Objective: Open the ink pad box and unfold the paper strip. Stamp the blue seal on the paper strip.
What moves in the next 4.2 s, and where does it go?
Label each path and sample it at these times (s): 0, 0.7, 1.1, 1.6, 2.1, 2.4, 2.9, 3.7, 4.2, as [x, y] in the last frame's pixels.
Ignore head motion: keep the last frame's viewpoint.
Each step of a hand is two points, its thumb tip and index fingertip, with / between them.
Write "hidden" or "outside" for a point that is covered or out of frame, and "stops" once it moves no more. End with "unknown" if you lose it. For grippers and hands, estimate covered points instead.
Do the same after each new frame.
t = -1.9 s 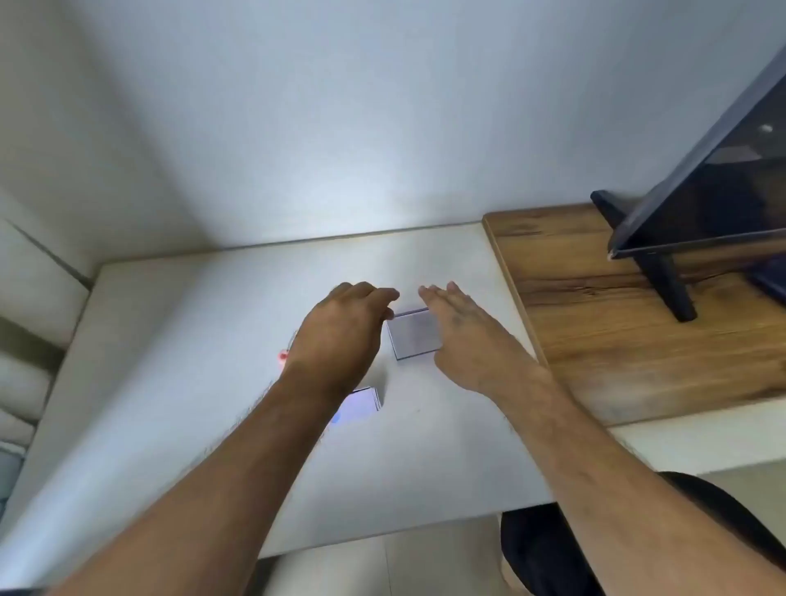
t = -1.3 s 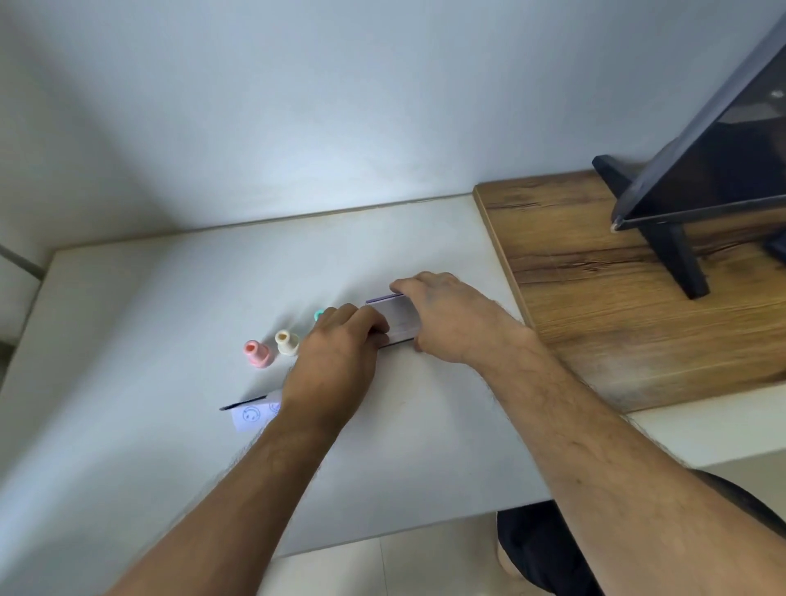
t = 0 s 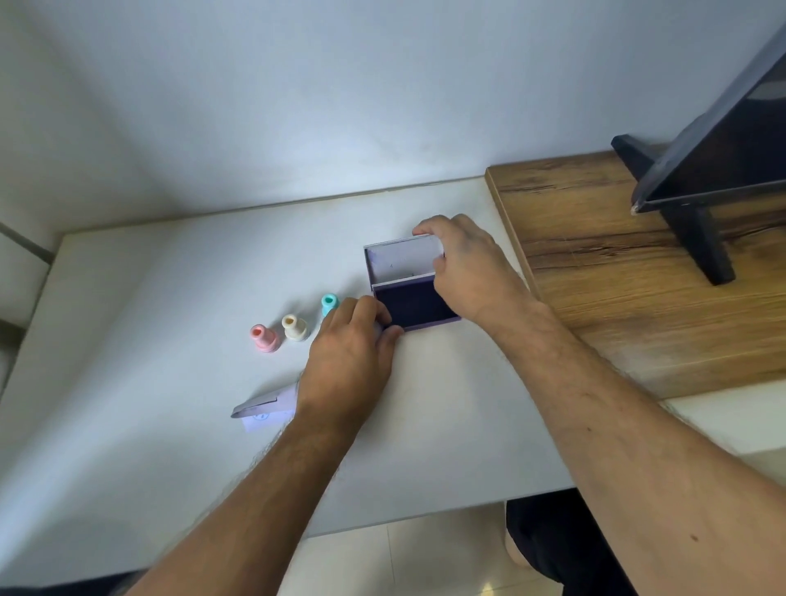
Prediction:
folded white paper strip: [270, 404] [270, 404] [270, 404] [320, 392] [309, 390] [294, 392] [303, 393] [299, 403] [299, 403]
left hand: [394, 326]/[382, 322] [395, 327]/[384, 319] [302, 324]/[321, 335] [289, 381]/[294, 365] [283, 413]/[296, 405] [265, 416]/[301, 404] [252, 441]/[261, 427] [299, 324]/[309, 320] [302, 332]/[299, 332]
right hand: [449, 258]/[420, 224] [446, 265]/[424, 221] [348, 350]/[331, 356] [332, 384]/[329, 369] [312, 396]/[314, 381] [320, 413]/[301, 383] [333, 387]/[321, 351] [333, 311]/[316, 266] [340, 286]/[335, 282]

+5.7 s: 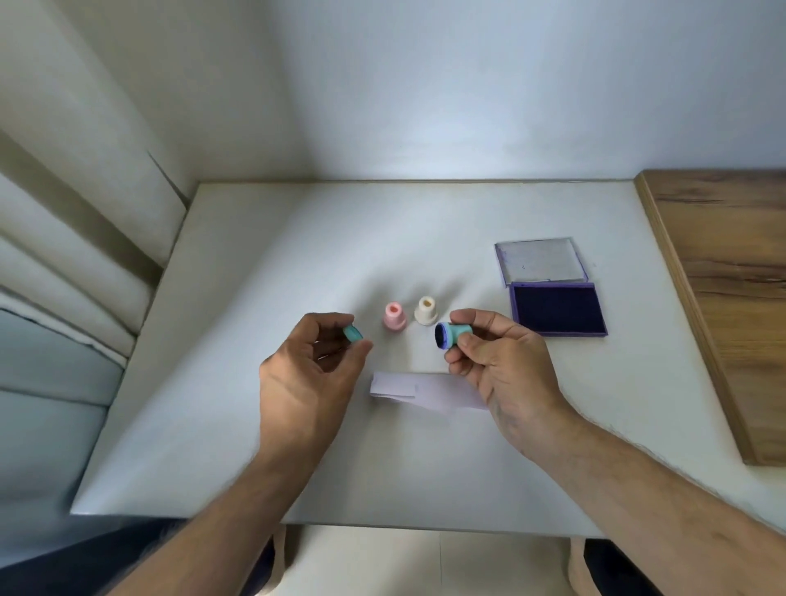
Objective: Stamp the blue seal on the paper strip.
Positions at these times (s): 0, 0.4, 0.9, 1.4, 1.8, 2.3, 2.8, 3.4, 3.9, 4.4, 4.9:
folded white paper strip: [430, 391] [430, 391] [430, 391] [459, 394] [469, 386] [472, 378] [475, 378] [453, 390] [424, 394] [394, 404] [386, 398]
blue seal stamp: [453, 334] [451, 335] [454, 332] [465, 322] [562, 295] [548, 306] [549, 308] [473, 339] [451, 349] [403, 389] [399, 389]
left hand: [367, 338]/[356, 320] [362, 343]/[348, 331] [394, 354]/[396, 337] [438, 377]/[441, 379] [450, 367]/[455, 361] [451, 363]/[458, 357] [450, 361]/[457, 361] [434, 373]/[438, 356] [398, 405]/[383, 380] [405, 408]/[383, 375] [388, 401]/[383, 378]
right hand: [459, 342]/[449, 319] [456, 344]/[447, 320] [461, 341]/[449, 314] [473, 324]/[458, 306] [564, 287]/[564, 268] [554, 303]/[556, 299] [561, 303]/[559, 293] [483, 341]/[482, 330] [460, 345]/[463, 330] [397, 393]/[398, 365] [413, 384]/[403, 391]

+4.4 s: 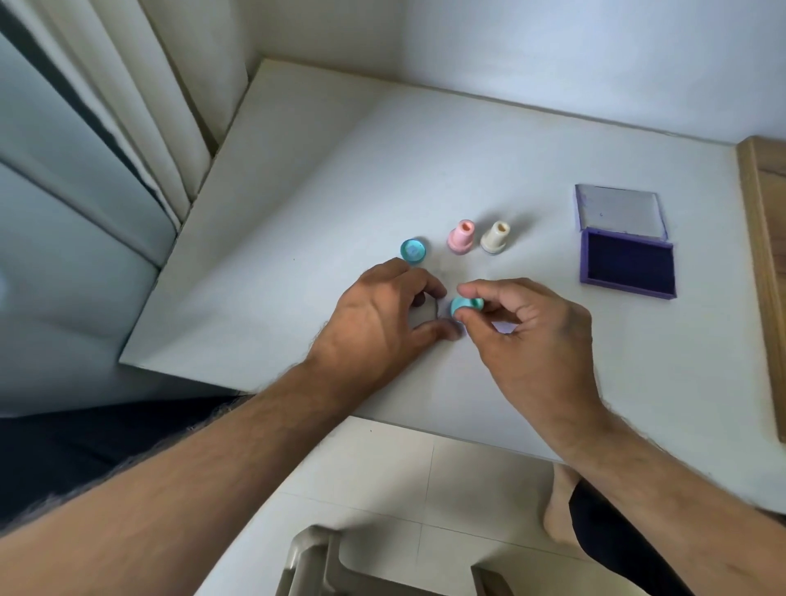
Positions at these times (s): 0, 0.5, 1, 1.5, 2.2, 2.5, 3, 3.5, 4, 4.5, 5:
folded white paper strip: [452, 320] [444, 313] [445, 312] [446, 310] [482, 311] stops
blue seal stamp: [467, 306] [458, 306] [458, 305] [460, 306] [517, 243] [507, 254] [499, 253] [497, 255] stops
blue stamp cap with yellow smiley: [414, 249] [414, 249] [414, 249] [414, 249] [414, 249] [414, 249] [414, 249] [450, 219] [488, 228] [483, 243] [479, 257]
left hand: [463, 325]/[443, 291] [446, 315]/[442, 294] [449, 313]/[442, 298] [452, 312]/[446, 300] [447, 314]/[442, 300] [450, 310]/[443, 298] [428, 256]/[416, 217] [481, 220]/[458, 202] [484, 242]/[478, 237] [488, 250]/[496, 230] [486, 269]/[494, 232]
right hand: [461, 308]/[466, 280] [476, 304]/[464, 308] [486, 307]/[462, 307] [482, 301]/[455, 303] [523, 244]/[507, 237] [513, 259]/[503, 244] [503, 260]/[502, 249] [495, 270]/[490, 248] [487, 283]/[497, 250] [484, 280]/[492, 250] [505, 258]/[488, 253]

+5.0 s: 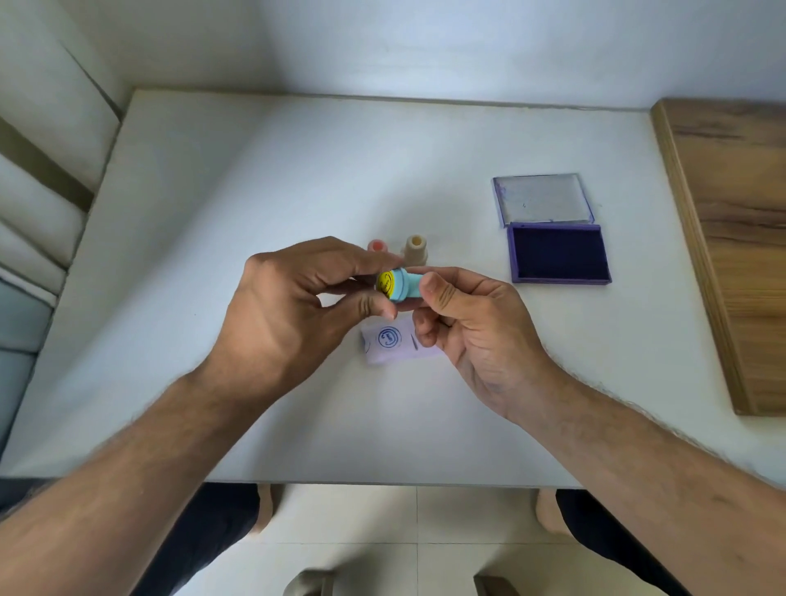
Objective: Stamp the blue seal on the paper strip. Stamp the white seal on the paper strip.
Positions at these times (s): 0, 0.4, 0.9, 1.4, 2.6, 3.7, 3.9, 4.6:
folded white paper strip: [407, 339] [407, 339] [427, 329] [435, 325] [415, 330] stops
blue seal stamp: [409, 285] [418, 273] [451, 228] [469, 243] stops
blue stamp cap with yellow smiley: [391, 284] [405, 271] [435, 227] [463, 251] hidden hidden hidden hidden
white seal stamp: [415, 249] [415, 249] [415, 249] [415, 249] [405, 260] [410, 270] stops
white stamp cap with red and yellow sticker: hidden hidden hidden hidden [390, 262] [391, 269] [374, 259] [347, 282]
left hand: [396, 298]/[397, 256] [420, 338]/[367, 330] [414, 355]/[390, 326] [431, 343]/[401, 315] [394, 275]/[393, 226] [394, 283]/[390, 247] [388, 275]/[372, 242] [345, 286]/[353, 249]
right hand: [419, 280]/[401, 276] [432, 271]/[410, 269] [461, 230]/[451, 213] [471, 241]/[468, 203] [412, 234]/[396, 252] [411, 271]/[400, 252] [410, 276]/[402, 249] [413, 283]/[408, 258]

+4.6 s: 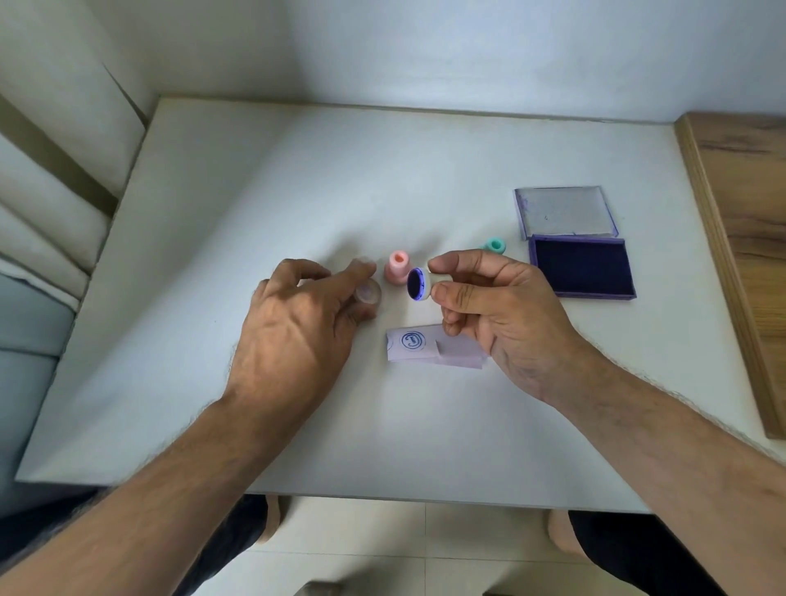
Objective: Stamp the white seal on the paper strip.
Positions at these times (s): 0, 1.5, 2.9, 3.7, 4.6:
folded white paper strip: [436, 347] [436, 347] [479, 349] [448, 366] [438, 359]
white seal stamp: [426, 284] [597, 249] [589, 273] [462, 305] [443, 344]
left hand: [365, 296]/[373, 260] [486, 300]/[494, 302] [429, 325]/[443, 327] [436, 362]/[419, 335] [431, 356]/[408, 342]
right hand: [434, 295]/[429, 270] [602, 239]/[602, 219] [598, 263]/[592, 247] [478, 295]/[454, 287] [438, 344]/[438, 314]

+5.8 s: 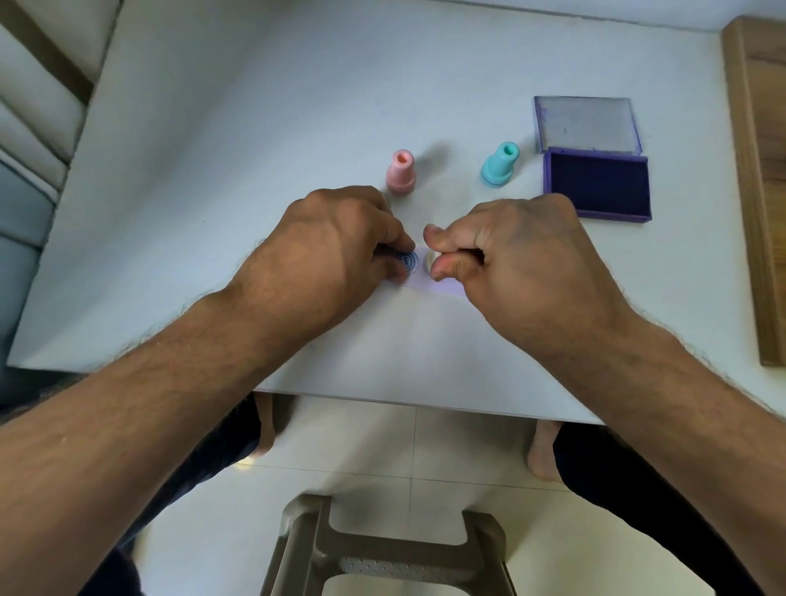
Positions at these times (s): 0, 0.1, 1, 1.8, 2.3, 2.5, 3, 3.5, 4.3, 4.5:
folded white paper strip: [431, 276] [433, 276] [450, 250] stops
white seal stamp: [434, 263] [433, 263] [473, 189] [465, 173] [475, 160] [477, 165] [473, 180] [472, 179] [471, 154] [479, 143]
white stamp cap with red and yellow sticker: hidden hidden hidden [362, 184] [410, 135] [426, 119] [457, 153] [461, 163] [458, 146] [469, 147]
left hand: [404, 259]/[415, 245] [406, 259]/[416, 245] [400, 180]/[387, 211] [372, 177]/[373, 162] [418, 133]/[420, 116] [444, 131]/[433, 105] [460, 157]/[466, 114] [459, 168]/[466, 135] [442, 208]/[412, 211] [410, 199]/[398, 207]
right hand: [426, 266]/[416, 239] [439, 256]/[420, 244] [490, 190]/[479, 181] [471, 185]/[475, 166] [480, 180]/[479, 151] [478, 191]/[475, 159] [466, 208]/[469, 165] [467, 206]/[472, 173] [483, 162]/[485, 146] [490, 130]/[486, 103]

